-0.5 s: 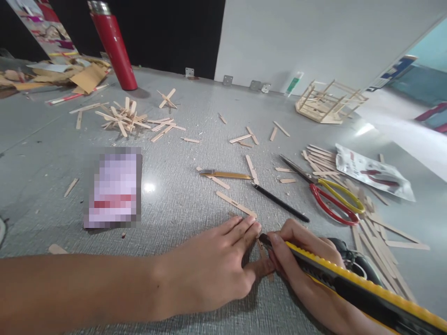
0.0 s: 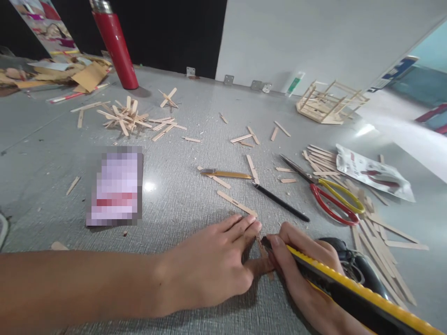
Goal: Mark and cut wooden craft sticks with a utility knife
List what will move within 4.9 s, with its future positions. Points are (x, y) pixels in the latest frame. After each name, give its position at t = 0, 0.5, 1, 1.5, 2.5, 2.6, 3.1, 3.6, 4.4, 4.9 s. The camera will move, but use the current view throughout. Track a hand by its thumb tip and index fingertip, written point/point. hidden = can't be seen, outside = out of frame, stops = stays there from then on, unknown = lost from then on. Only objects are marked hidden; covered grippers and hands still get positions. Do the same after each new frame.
yellow and black utility knife: (342, 288) (348, 281) (348, 279) (343, 284) (350, 279) (350, 279) (352, 281) (362, 282) (353, 277) (346, 275)
left hand: (248, 268)/(262, 250) (247, 265)/(268, 245) (244, 264)/(268, 246) (246, 263)/(267, 244) (247, 263)/(261, 243) (246, 263)/(262, 242) (248, 262)/(259, 245) (245, 264)/(264, 245) (244, 263)/(257, 245) (245, 261)/(252, 245)
right hand: (268, 235)/(282, 261) (277, 230)/(290, 261) (273, 229)/(287, 259) (273, 229)/(286, 258) (270, 227)/(282, 257) (270, 227)/(282, 256) (268, 229)/(288, 259) (271, 226)/(286, 260) (268, 224)/(278, 250) (266, 226)/(279, 252)

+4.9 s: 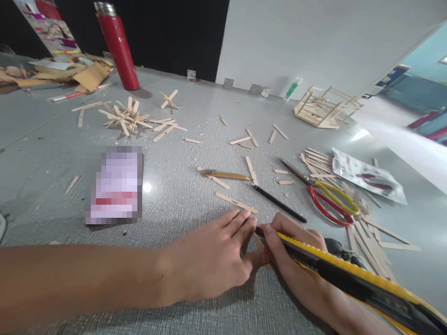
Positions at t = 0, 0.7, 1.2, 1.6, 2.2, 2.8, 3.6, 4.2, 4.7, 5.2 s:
yellow and black utility knife: (342, 274) (345, 268) (347, 266) (344, 270) (355, 271) (359, 285) (350, 273) (355, 292) (335, 281) (326, 284)
left hand: (244, 261)/(251, 245) (244, 262)/(257, 246) (240, 259)/(256, 245) (242, 260)/(256, 244) (242, 259)/(254, 245) (248, 248)/(251, 253) (245, 265)/(244, 245) (246, 255)/(274, 250) (249, 270)/(270, 243) (251, 275)/(264, 251)
right hand: (264, 226)/(277, 252) (267, 221)/(281, 253) (262, 221)/(273, 248) (262, 226)/(275, 252) (264, 226)/(282, 252) (278, 225)/(278, 232) (265, 228)/(273, 258) (273, 240)/(293, 281) (259, 241)/(272, 272) (257, 240)/(270, 270)

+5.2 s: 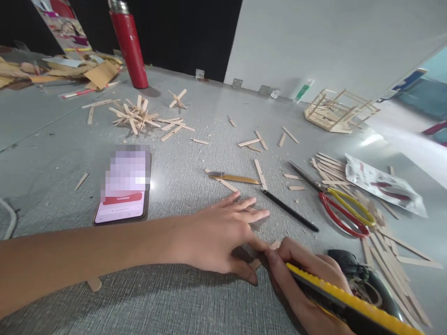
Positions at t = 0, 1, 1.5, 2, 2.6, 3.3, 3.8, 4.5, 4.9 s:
yellow and black utility knife: (346, 303) (348, 299) (349, 303) (368, 293) (422, 306) (403, 303) (387, 293) (377, 305) (390, 303)
wooden craft stick with pencil marks: (263, 256) (263, 258) (262, 257) (259, 249) (268, 257) (275, 250) (278, 251) stops
left hand: (260, 286)/(273, 261) (259, 285)/(269, 264) (256, 280)/(270, 261) (282, 302)/(264, 240) (219, 254)/(272, 282) (226, 267)/(284, 265) (248, 268)/(284, 258) (256, 268)/(278, 255) (257, 269)/(284, 257)
right hand: (267, 249)/(281, 282) (266, 246)/(280, 281) (266, 249)/(284, 281) (283, 237)/(299, 276) (305, 239)/(301, 252) (292, 234)/(299, 260) (284, 236)/(291, 258) (285, 235)/(301, 265) (289, 238)/(305, 273)

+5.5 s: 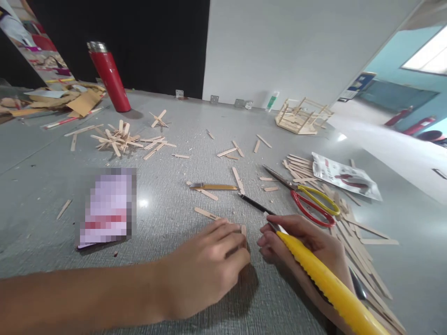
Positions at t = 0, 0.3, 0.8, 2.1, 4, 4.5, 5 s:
yellow and black utility knife: (321, 277) (342, 274) (323, 262) (317, 263) (317, 276) stops
wooden craft stick with pencil marks: (244, 237) (247, 253) (243, 248) (244, 256) (253, 261) stops
left hand: (242, 265)/(245, 261) (257, 307)/(261, 270) (246, 280)/(255, 263) (249, 293)/(261, 269) (244, 281)/(254, 254) (242, 276)/(255, 254) (242, 278)/(251, 256)
right hand: (265, 231)/(268, 223) (277, 227)/(259, 235) (262, 233)/(270, 253) (255, 233)/(270, 262) (256, 238)/(268, 261) unknown

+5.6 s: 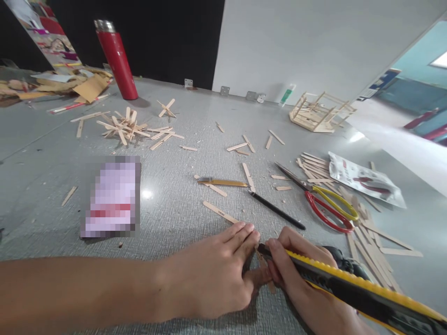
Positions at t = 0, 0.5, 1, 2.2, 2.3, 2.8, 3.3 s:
yellow and black utility knife: (342, 287) (348, 289) (354, 291) (361, 291) (361, 291) (371, 284) (345, 216)
wooden craft stick with pencil marks: (263, 263) (264, 263) (264, 263) (263, 263) (262, 262) (264, 262) (246, 262)
left hand: (250, 282)/(260, 257) (251, 280)/(260, 258) (249, 282)/(260, 260) (253, 285)/(262, 259) (252, 286)/(263, 259) (255, 284)/(264, 259) (259, 292)/(242, 268)

